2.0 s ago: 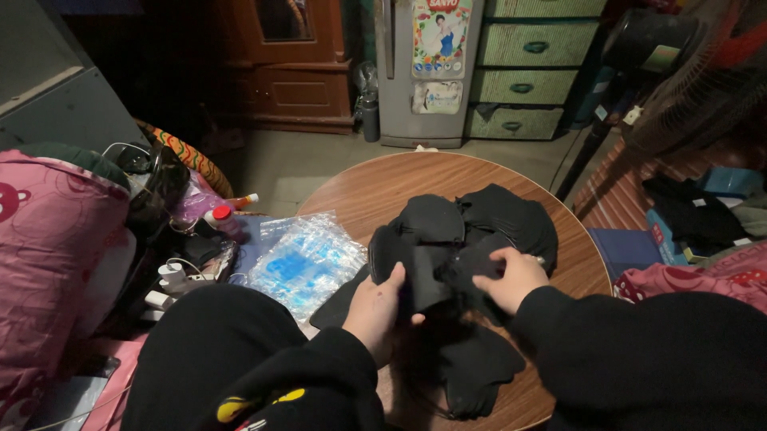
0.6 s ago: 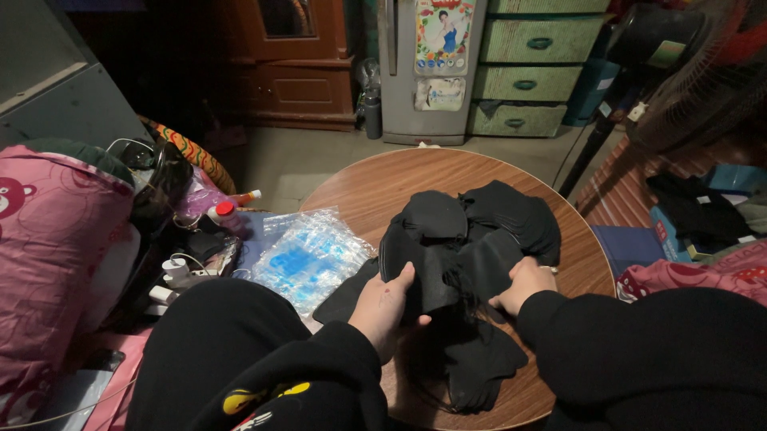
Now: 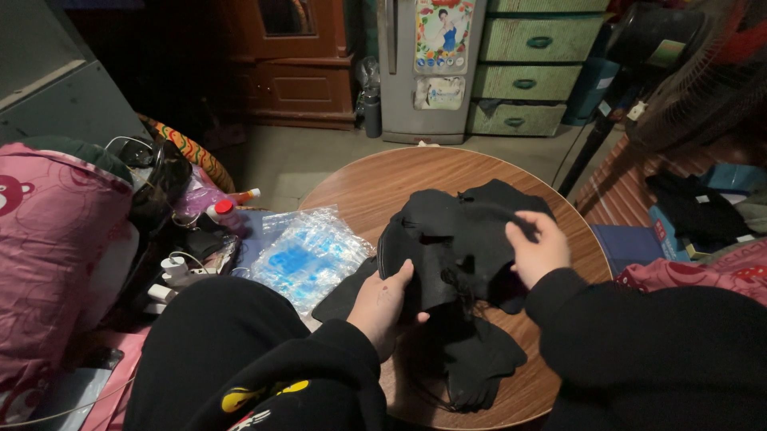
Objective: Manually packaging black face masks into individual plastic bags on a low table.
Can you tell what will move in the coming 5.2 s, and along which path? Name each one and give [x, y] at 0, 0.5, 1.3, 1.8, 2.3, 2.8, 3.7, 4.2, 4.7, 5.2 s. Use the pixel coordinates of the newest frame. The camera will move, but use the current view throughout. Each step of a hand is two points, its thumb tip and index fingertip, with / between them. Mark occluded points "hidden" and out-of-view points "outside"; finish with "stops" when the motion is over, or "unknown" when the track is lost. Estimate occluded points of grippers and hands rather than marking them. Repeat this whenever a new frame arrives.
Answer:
stack of black face masks: [415, 266] [414, 255] [415, 261] [447, 282] [413, 253] [399, 250] [392, 249] [386, 250] stops
black face mask: [489, 242] [463, 267] [462, 255] [454, 282] hidden hidden hidden hidden hidden hidden
black face mask: hidden hidden hidden hidden hidden [496, 262] [484, 269] [475, 268] stops
small pile of black face masks: [482, 363] [482, 363] [482, 363] [482, 363] [482, 363] [473, 364] [471, 322] [468, 325] stops
left hand: [416, 255]/[407, 267] [418, 250]/[436, 266] [426, 259]/[449, 275] [410, 242]/[459, 270] [404, 248]/[410, 251] [393, 248]/[404, 247] [389, 243]/[394, 252] [387, 242]/[389, 251] stops
right hand: [508, 225]/[516, 216] [471, 246]/[478, 218] [481, 236]/[479, 220] [457, 263]/[455, 246] [472, 261]/[477, 261] [475, 370]/[477, 311] [475, 312]/[481, 272] [473, 312]/[489, 285] [475, 287]/[476, 270] [477, 296]/[485, 290]

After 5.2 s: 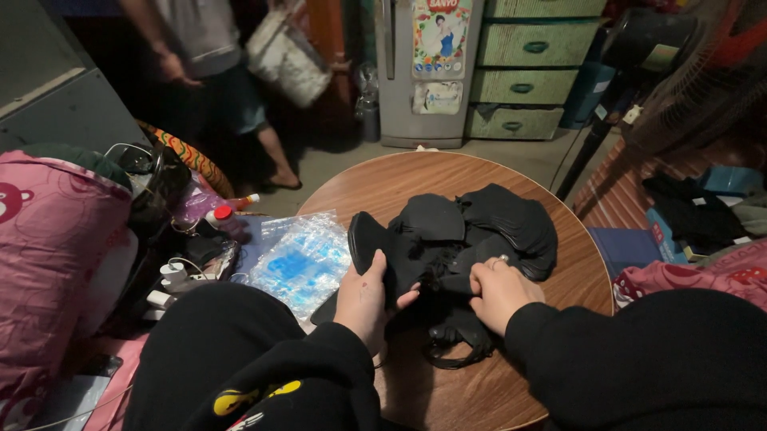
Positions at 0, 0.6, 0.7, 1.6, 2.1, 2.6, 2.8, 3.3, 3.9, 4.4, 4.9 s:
stack of black face masks: [381, 254] [368, 251] [386, 255] [432, 290] [452, 295] [450, 295] [438, 286] [380, 260] stops
black face mask: [470, 268] [461, 258] [464, 260] [460, 302] [458, 298] [454, 296] hidden hidden hidden hidden hidden
black face mask: hidden hidden hidden hidden hidden hidden hidden [467, 297] [467, 298] [461, 296] [469, 262]
left hand: [379, 246]/[381, 255] [372, 238]/[367, 252] [386, 244]/[382, 255] [438, 290]/[451, 303] [408, 253]/[458, 277] [438, 279]/[452, 286] [427, 272]/[438, 284] [381, 241]/[373, 264] [381, 246]/[374, 267] [373, 245]/[368, 265] [383, 238]/[371, 259]
right hand: [474, 301]/[482, 295] [474, 240]/[483, 214] [468, 238]/[481, 212] [458, 256]/[455, 256] [456, 260]/[460, 258] [453, 261]/[453, 252] [455, 259]/[448, 251] [470, 329]/[487, 298] [471, 327]/[489, 285] [467, 318]/[484, 298] [482, 228]/[486, 220]

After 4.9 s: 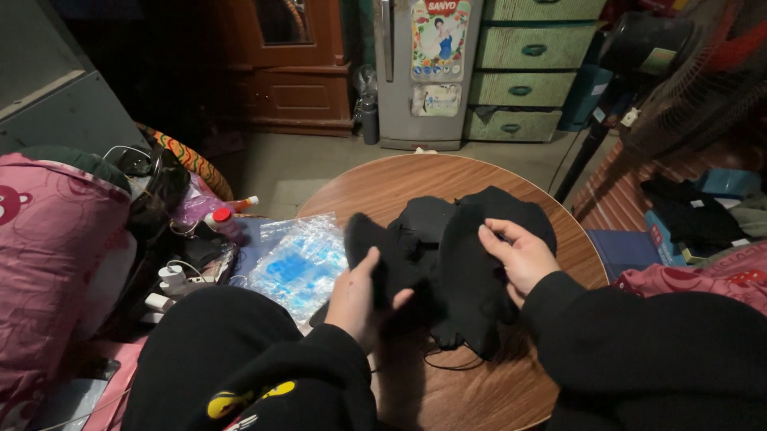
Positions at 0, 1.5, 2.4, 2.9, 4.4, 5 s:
stack of black face masks: [381, 259] [447, 283] [447, 284] [452, 274] stops
black face mask: [470, 263] [450, 283] hidden hidden hidden hidden
clear plastic bag with blue print: hidden hidden hidden [303, 264] [307, 262] [323, 237]
left hand: [384, 239]/[371, 259] [448, 285]/[450, 284] [432, 278]/[425, 296] [348, 303]/[338, 297] [329, 300]/[326, 303] [341, 254]/[336, 266]
right hand: [483, 229]/[487, 221] [457, 259]/[459, 257] [456, 269]/[464, 271] [466, 256]/[474, 258] [465, 261]/[472, 265] [463, 245]/[470, 256]

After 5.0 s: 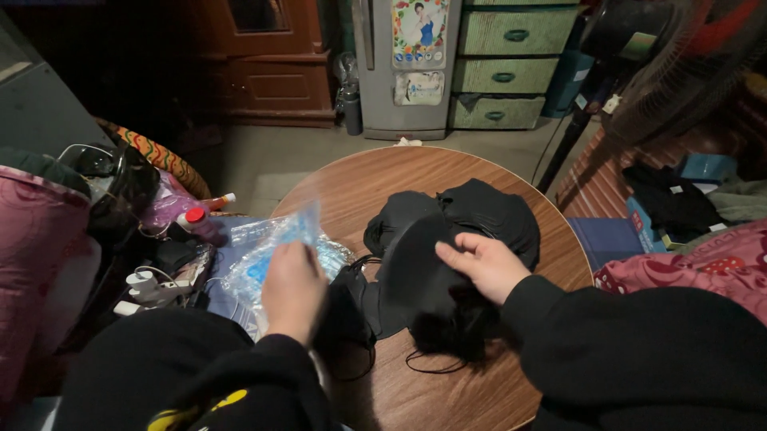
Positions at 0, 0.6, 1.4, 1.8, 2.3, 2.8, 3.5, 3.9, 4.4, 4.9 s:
stack of black face masks: [425, 273] [432, 264] [453, 245] [472, 233] [463, 240] [425, 276] [434, 283] [445, 283] [436, 274] [437, 263]
clear plastic bag with blue print: [294, 239] [385, 217] [400, 247] [422, 228] [411, 238] [395, 263] [387, 253] [386, 251] [396, 238] [402, 238]
clear plastic bag with blue print: hidden hidden [389, 267] [348, 242] [290, 262] stops
left hand: [313, 256]/[309, 269] [378, 220]/[372, 246] [407, 279]/[404, 298] [350, 260]/[357, 264] [316, 275]/[321, 296] [365, 226]/[381, 259] [374, 247]/[382, 263] [369, 240]/[379, 251] [372, 241]/[363, 228] [388, 265]/[370, 232]
right hand: [438, 243]/[446, 253] [445, 230]/[436, 231] [474, 215]/[474, 226] [499, 208]/[500, 220] [481, 212]/[489, 225] [431, 275]/[425, 269] [440, 257]/[449, 263] [458, 248]/[446, 245] [444, 247]/[454, 249] [450, 237]/[463, 250]

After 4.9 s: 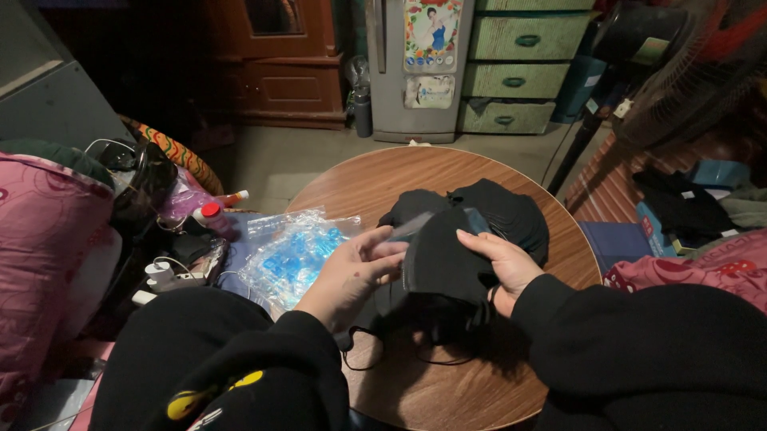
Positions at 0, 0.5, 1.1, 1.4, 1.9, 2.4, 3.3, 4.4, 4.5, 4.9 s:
stack of black face masks: [447, 260] [445, 262] [440, 266] [437, 274] [437, 284] [440, 278] [439, 297] [449, 304] [452, 298] [454, 295]
clear plastic bag with blue print: [413, 233] [411, 235] [403, 245] [402, 249] [394, 248] [405, 236] [408, 225] [409, 250] stops
left hand: [400, 259]/[382, 228] [393, 253]/[382, 226] [385, 243]/[383, 240] [367, 244]/[362, 253] [329, 244]/[339, 249] [353, 218]/[373, 229] [378, 228]/[389, 219] [407, 259]/[421, 245] [404, 253]/[421, 246] [403, 247]/[422, 244]
right hand: [461, 234]/[473, 247] [459, 236]/[473, 248] [449, 240]/[465, 255] [444, 246]/[461, 258] [443, 256]/[457, 264] [445, 252]/[457, 260] [436, 288]/[441, 273] [447, 279]/[438, 272] [453, 273]/[442, 267] [454, 271]/[445, 271]

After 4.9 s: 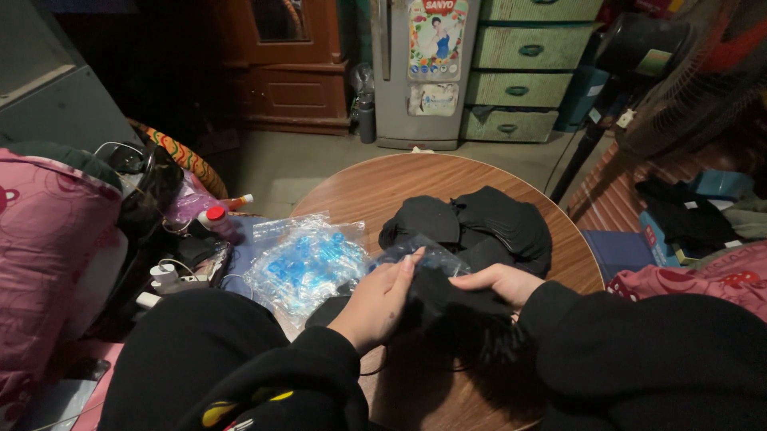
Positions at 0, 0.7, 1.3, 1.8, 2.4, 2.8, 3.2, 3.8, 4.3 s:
stack of black face masks: [458, 305] [451, 295] [440, 287] [454, 278] [433, 289] [408, 248] [440, 253] [413, 246] [474, 268]
clear plastic bag with blue print: [417, 257] [428, 256] [429, 276] [456, 271] [436, 284] [403, 244] [438, 251] [410, 242] [479, 271]
left hand: [409, 257]/[427, 253] [418, 256]/[423, 243] [476, 291]/[483, 266] [414, 250]/[409, 243] [409, 258]/[401, 262] [374, 241]/[380, 244] [394, 246]/[402, 252] [384, 234]/[382, 237] [347, 226]/[360, 227]
right hand: [458, 280]/[449, 280] [456, 264]/[458, 270] [467, 264]/[457, 264] [440, 254]/[458, 252] [451, 268]/[458, 274] [508, 209]/[471, 242] [455, 247]/[458, 245] [450, 248]/[456, 250] [532, 260]/[531, 272]

